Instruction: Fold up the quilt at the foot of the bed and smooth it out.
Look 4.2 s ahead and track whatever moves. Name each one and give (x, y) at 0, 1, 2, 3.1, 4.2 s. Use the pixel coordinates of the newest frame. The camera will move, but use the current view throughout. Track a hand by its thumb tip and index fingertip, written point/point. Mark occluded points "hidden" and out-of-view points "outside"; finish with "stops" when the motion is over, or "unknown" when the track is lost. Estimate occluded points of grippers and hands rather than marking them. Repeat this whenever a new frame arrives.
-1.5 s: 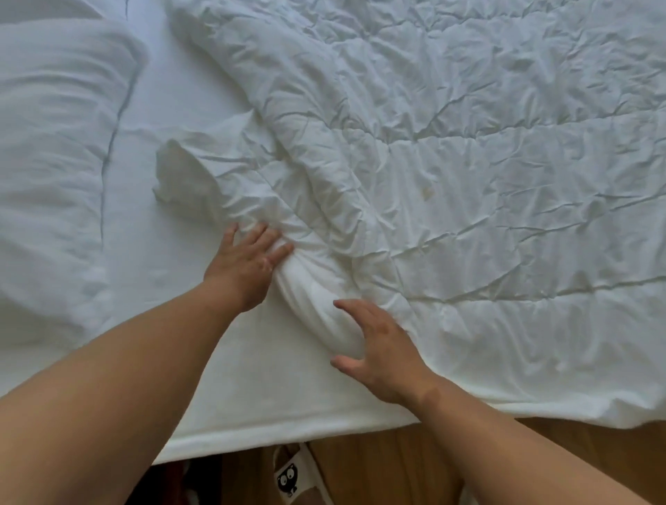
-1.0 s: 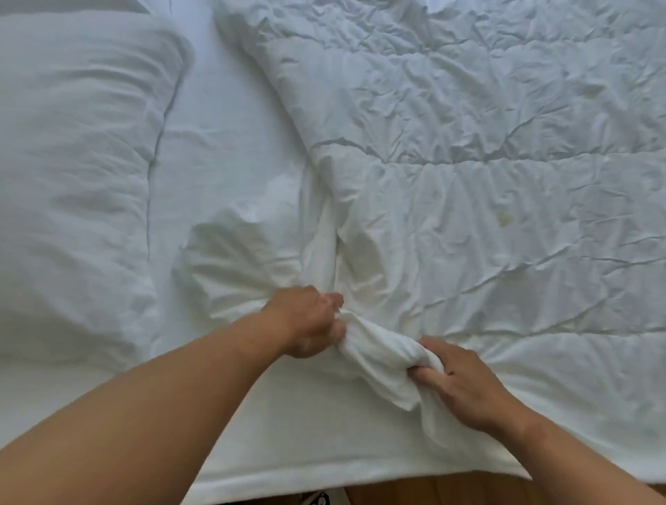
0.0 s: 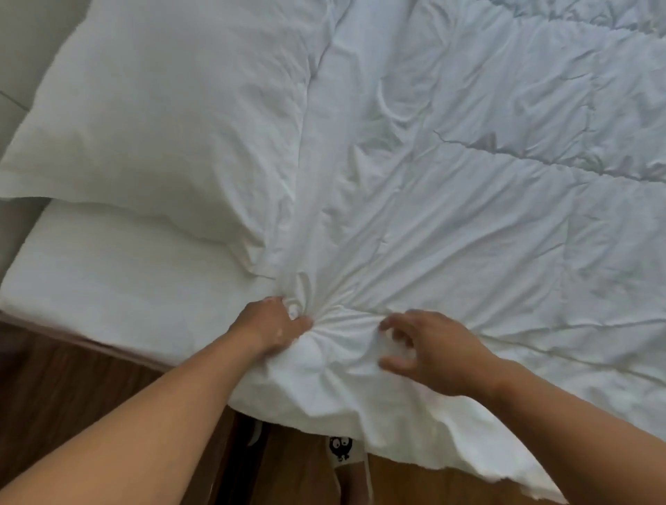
white quilt: (499, 219) (487, 92) outside (499, 51) (492, 261)
left hand: (317, 318)/(285, 306) (363, 128)/(341, 111) outside (374, 75)/(336, 86) (254, 358)/(233, 343)
right hand: (377, 363)/(377, 327) (403, 152)/(419, 119) (447, 20)/outside (424, 101)/(448, 80) (443, 464)/(432, 406)

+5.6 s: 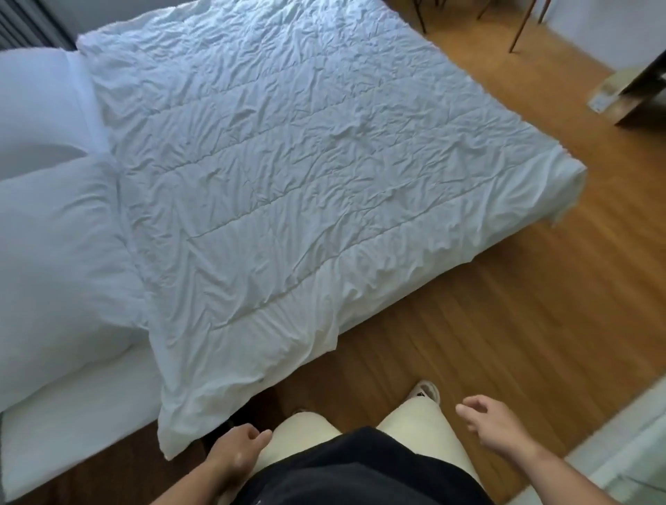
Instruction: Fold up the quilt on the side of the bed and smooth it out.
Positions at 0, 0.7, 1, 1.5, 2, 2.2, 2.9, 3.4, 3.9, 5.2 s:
white quilt: (302, 167) (302, 167) (302, 167) (302, 167) (302, 167) (302, 167) (525, 199) (559, 169) (585, 23) (429, 68)
left hand: (268, 429)/(259, 448) (456, 298)/(447, 311) (521, 250)/(513, 260) (600, 163)/(582, 169) outside/(665, 118) outside/(653, 128) (541, 199)/(536, 204) (573, 173)/(576, 174) (631, 76)/(633, 65) (516, 133)/(517, 128)
right hand: (456, 414)/(462, 413) (625, 360)/(624, 367) outside/(665, 328) outside outside outside (558, 206)/(550, 224) (596, 187)/(592, 187) (656, 89)/(655, 87) (503, 102)/(491, 103)

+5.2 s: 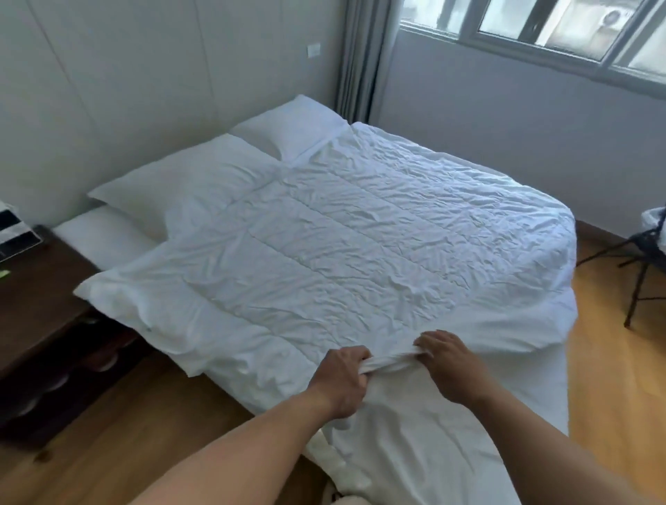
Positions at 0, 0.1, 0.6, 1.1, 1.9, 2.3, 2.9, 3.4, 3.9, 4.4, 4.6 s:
white quilt: (364, 260) (358, 256) (282, 203) (214, 193) (176, 271) (222, 254) (237, 247) (233, 261) (240, 253) (263, 267) (280, 272)
left hand: (364, 371)/(371, 370) (342, 354)/(348, 351) (221, 270)/(223, 270) (126, 258)/(125, 261) (103, 276)/(98, 279) (172, 248)/(173, 242) (187, 218)/(186, 223) (190, 230)/(190, 231) (139, 266)/(140, 255) (230, 305)/(244, 290) (263, 335)/(279, 322)
right hand: (419, 355)/(416, 348) (394, 331)/(392, 327) (268, 242)/(271, 246) (179, 226)/(185, 229) (156, 258)/(154, 251) (228, 248)/(229, 236) (222, 197)/(219, 200) (212, 227)/(220, 213) (185, 307)/(206, 294) (263, 333)/(287, 331) (302, 361)/(333, 375)

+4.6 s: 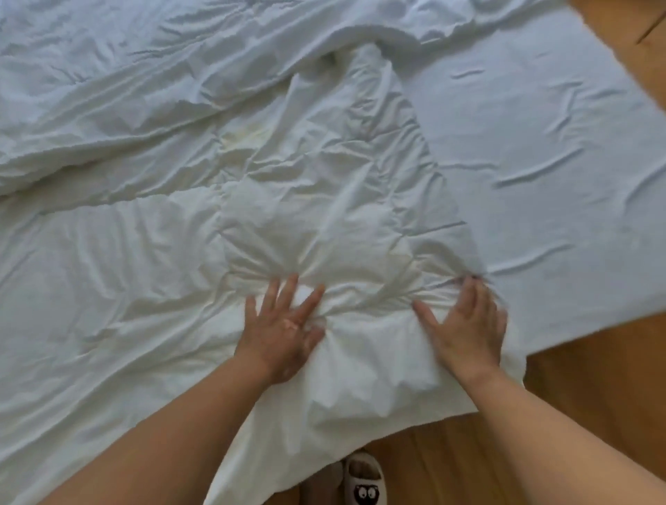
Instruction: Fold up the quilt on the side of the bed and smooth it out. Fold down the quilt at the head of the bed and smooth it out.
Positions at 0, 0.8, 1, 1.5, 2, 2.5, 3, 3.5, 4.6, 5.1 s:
white quilt: (239, 208) (302, 182) (299, 151) (296, 200) (242, 195) (322, 39) stops
left hand: (325, 327)/(319, 284) (350, 313)/(333, 292) (354, 195)/(346, 174) (226, 189)/(212, 164) (267, 269)/(256, 237) (266, 413)/(235, 365) (587, 415)/(514, 416) outside outside outside
right hand: (416, 301)/(468, 276) (507, 326)/(522, 338) (422, 223)/(448, 185) (387, 230)/(399, 198) (377, 253)/(393, 216) (496, 399)/(491, 331) outside outside outside outside

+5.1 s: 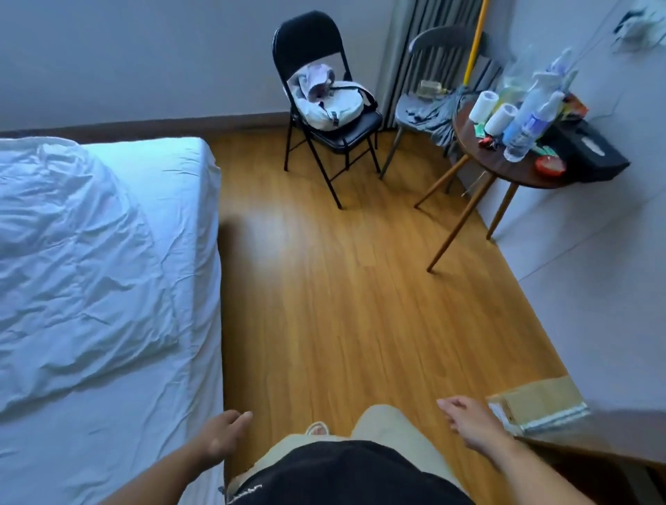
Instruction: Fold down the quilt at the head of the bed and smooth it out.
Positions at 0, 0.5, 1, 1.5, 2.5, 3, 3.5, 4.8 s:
white quilt: (73, 271) (73, 271) (73, 271) (73, 271) (73, 271) (73, 271) (73, 271) (13, 325)
left hand: (249, 411)/(243, 436) (258, 246)/(260, 264) (231, 162)/(235, 175) (172, 110)/(179, 122) (67, 71)/(80, 77) (24, 69)/(39, 72) (45, 101)/(56, 103) (43, 184)/(51, 188)
right hand: (437, 406)/(440, 415) (386, 216)/(393, 223) (322, 128)/(327, 134) (248, 67)/(252, 72) (92, 27)/(102, 31) outside outside (56, 185)/(52, 213)

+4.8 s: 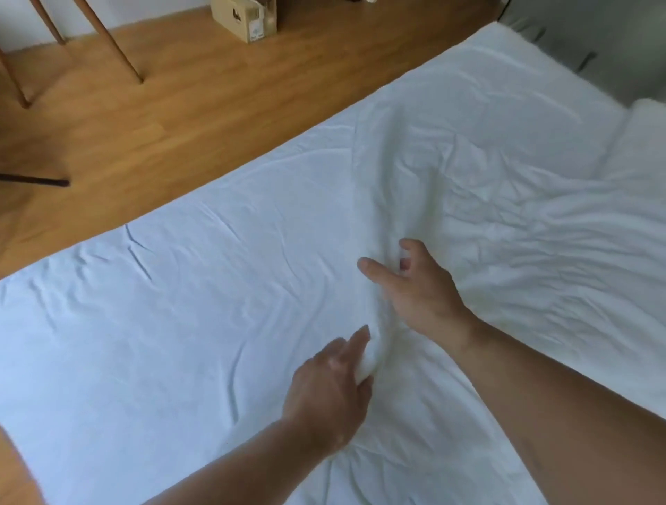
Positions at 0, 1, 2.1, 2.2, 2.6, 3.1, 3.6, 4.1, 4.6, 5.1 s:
white quilt: (499, 281) outside (606, 479) outside outside outside outside outside outside (596, 385)
left hand: (372, 366)/(368, 315) outside/(572, 485) outside outside outside outside outside unknown
right hand: (362, 261)/(401, 240) outside outside outside outside unknown

